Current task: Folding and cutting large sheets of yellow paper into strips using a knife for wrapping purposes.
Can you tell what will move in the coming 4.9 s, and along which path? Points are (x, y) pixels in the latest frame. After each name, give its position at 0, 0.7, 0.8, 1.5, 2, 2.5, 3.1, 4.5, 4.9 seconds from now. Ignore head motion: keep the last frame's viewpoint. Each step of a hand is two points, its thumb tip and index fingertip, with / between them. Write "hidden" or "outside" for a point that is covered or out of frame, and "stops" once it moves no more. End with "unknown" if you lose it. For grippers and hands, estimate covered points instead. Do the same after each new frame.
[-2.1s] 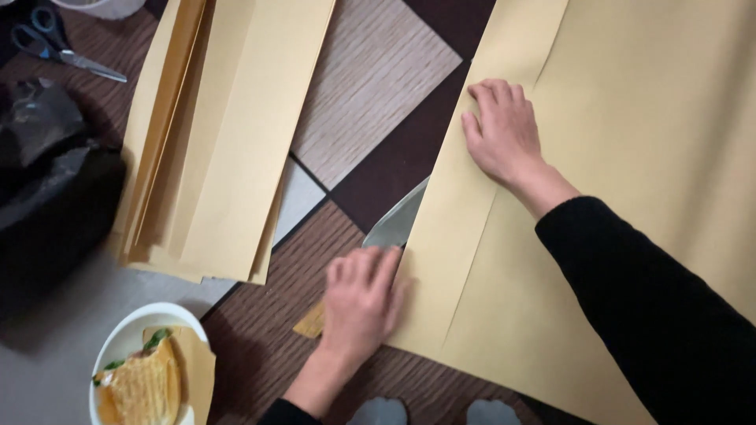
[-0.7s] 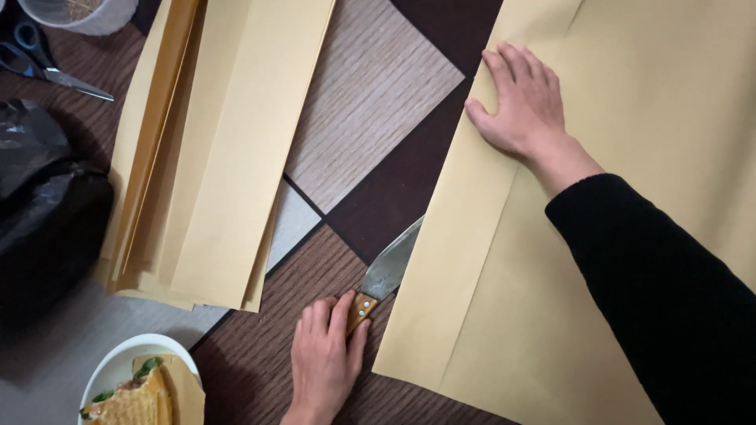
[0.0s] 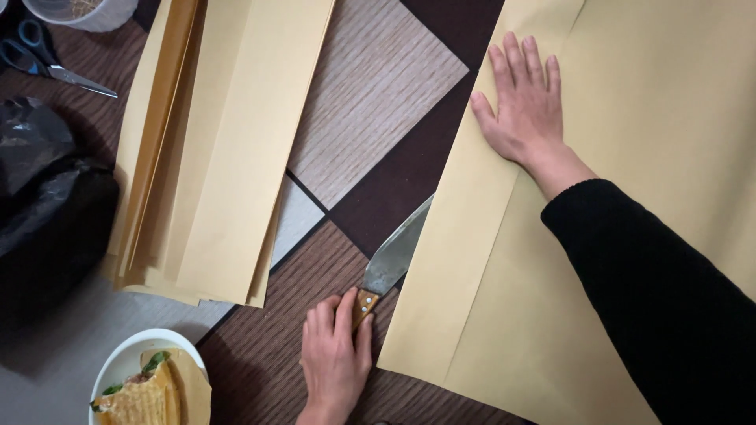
knife with wooden handle: (382, 272) (386, 257) (387, 254) (393, 231) (399, 209) (404, 205) (409, 189) (418, 163) (422, 163)
left hand: (370, 318)/(353, 293) (372, 299)/(359, 276) (374, 297)/(358, 274) (380, 273)/(366, 248) (385, 249)/(371, 225) (389, 246)/(377, 222) (394, 231)/(381, 208) (402, 205)/(390, 181) (406, 204)/(393, 181)
right hand: (476, 94)/(493, 45) (476, 93)/(492, 44) (476, 93)/(493, 45) (482, 89)/(495, 45) (481, 89)/(494, 44) (484, 89)/(496, 43) (484, 90)/(503, 40) (503, 38)/(512, 9) (502, 36)/outside

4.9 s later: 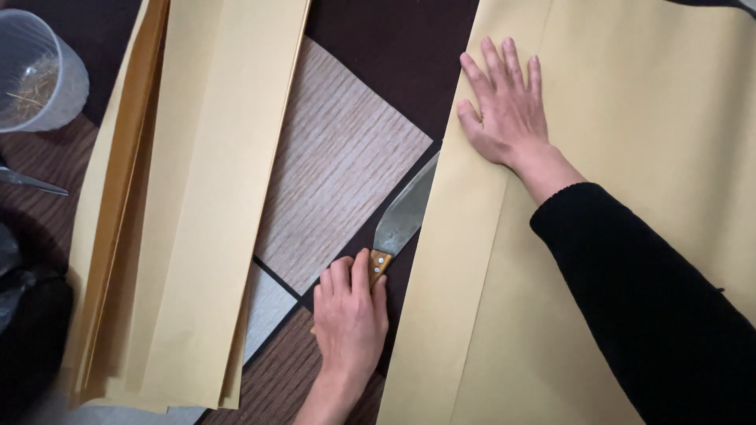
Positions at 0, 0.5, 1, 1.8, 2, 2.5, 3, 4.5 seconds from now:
knife with wooden handle: (393, 231) (396, 226) (400, 202) (408, 156) (410, 146) (415, 159) (417, 141) (429, 89)
left hand: (380, 276)/(365, 253) (385, 271)/(369, 246) (388, 249)/(374, 228) (395, 203)/(382, 183) (396, 195)/(384, 176) (403, 207)/(390, 183) (404, 189)/(391, 166) (419, 140)/(402, 115)
right hand: (461, 101)/(462, 53) (465, 98)/(473, 47) (467, 96)/(480, 42) (466, 99)/(480, 42) (464, 100)/(479, 43) (462, 101)/(480, 44) (460, 103)/(479, 46) (457, 111)/(476, 52)

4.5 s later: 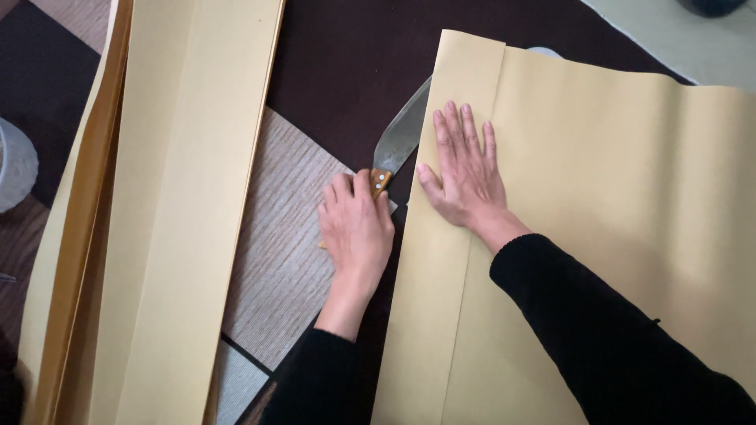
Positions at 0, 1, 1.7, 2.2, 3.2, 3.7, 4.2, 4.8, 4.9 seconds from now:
knife with wooden handle: (392, 151) (404, 103) (367, 217) (344, 292) (338, 329) stops
long yellow paper strip: (429, 295) (429, 295) (429, 295) (429, 295) (405, 372) (350, 375) outside outside outside
left hand: (386, 200)/(368, 177) (399, 149)/(381, 131) (366, 271)/(345, 242) (336, 350)/(315, 316) outside/(310, 423) outside outside (146, 423)/(96, 407) (187, 407)/(135, 390)
right hand: (421, 170)/(436, 114) (422, 166)/(436, 113) (429, 156)/(447, 161) (442, 212)/(454, 177) (431, 332)/(446, 300) (383, 308)/(404, 256) (248, 336)/(270, 271) (325, 388)/(329, 338) (367, 384)/(368, 340)

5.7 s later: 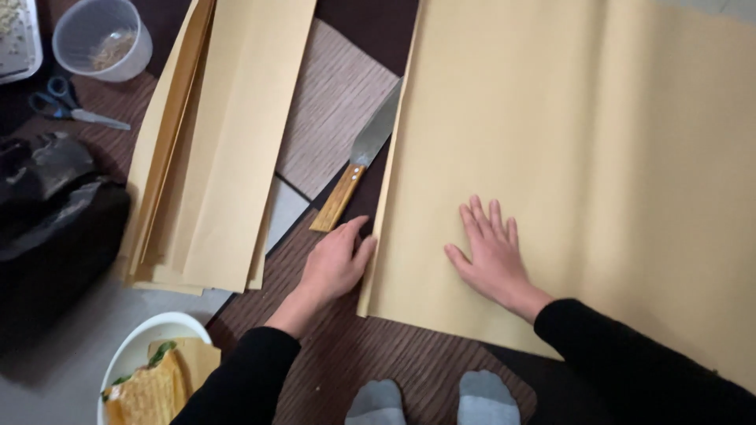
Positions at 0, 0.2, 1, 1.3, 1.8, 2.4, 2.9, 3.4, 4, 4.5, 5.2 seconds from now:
large yellow paper sheet: (567, 159) (546, 156) (557, 172) (551, 172) (549, 187) (548, 199) (546, 203) (545, 206) (546, 208) (548, 209) (547, 203)
left hand: (373, 245)/(362, 223) (378, 258)/(357, 223) (406, 271)/(410, 232) (402, 278)/(408, 233) (404, 296)/(409, 247) (409, 305)/(420, 259) (404, 306)/(414, 258) stops
right hand: (447, 247)/(461, 210) (434, 244)/(448, 205) (432, 225)/(449, 248) (429, 243)/(436, 260) (434, 275)/(452, 290) (436, 279)/(452, 297) stops

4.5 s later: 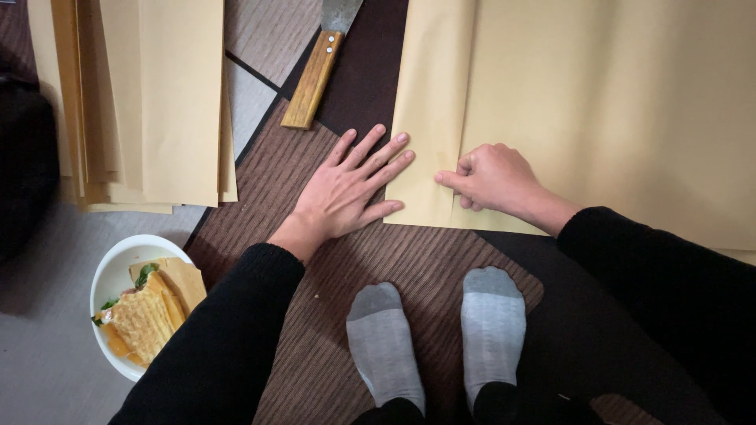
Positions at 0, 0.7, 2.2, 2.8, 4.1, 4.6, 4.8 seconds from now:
large yellow paper sheet: (585, 71) (585, 62) (601, 31) (587, 38) (589, 45) (595, 48) (596, 49)
left hand: (404, 208)/(415, 153) (404, 207)/(414, 153) (403, 211)/(405, 158) (402, 210)/(406, 157) (397, 219)/(404, 164) (395, 215)/(404, 164) (390, 177)/(406, 138)
right hand: (438, 178)/(459, 196) (436, 177)/(456, 196) (401, 183)/(401, 161) (399, 132)/(387, 109) (400, 165)/(384, 133) (404, 123)/(389, 94) (403, 122)/(390, 94)

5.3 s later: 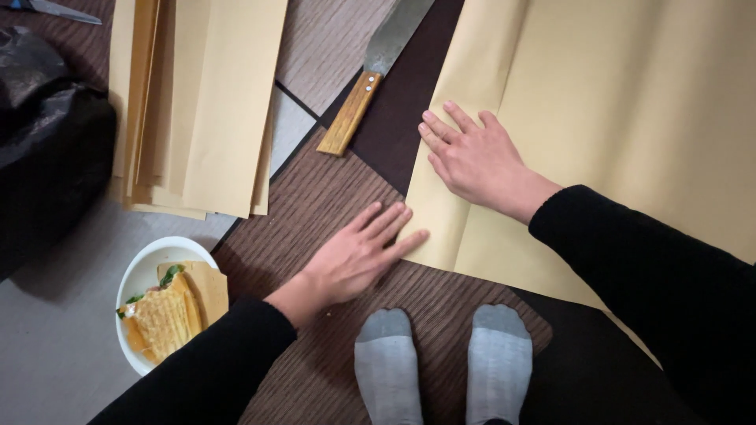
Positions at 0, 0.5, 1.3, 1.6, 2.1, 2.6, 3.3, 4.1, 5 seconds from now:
large yellow paper sheet: (614, 112) (614, 116) (635, 100) (630, 92) (622, 88) (631, 91) (638, 86) (644, 94) (634, 63)
left hand: (393, 258)/(427, 232) (381, 301)/(418, 277) (424, 217)/(435, 193) (424, 208)/(435, 168) (424, 208)/(432, 170) (425, 209)/(433, 170) (424, 210)/(434, 173) (442, 167)/(446, 147) (451, 104)/(462, 60)
right hand: (432, 155)/(421, 127) (432, 156)/(423, 131) (431, 170)/(420, 140) (433, 164)/(420, 137) (446, 112)/(435, 88) (435, 158)/(426, 127) (450, 101)/(439, 74) (455, 51)/(451, 23) (460, 46)/(451, 17)

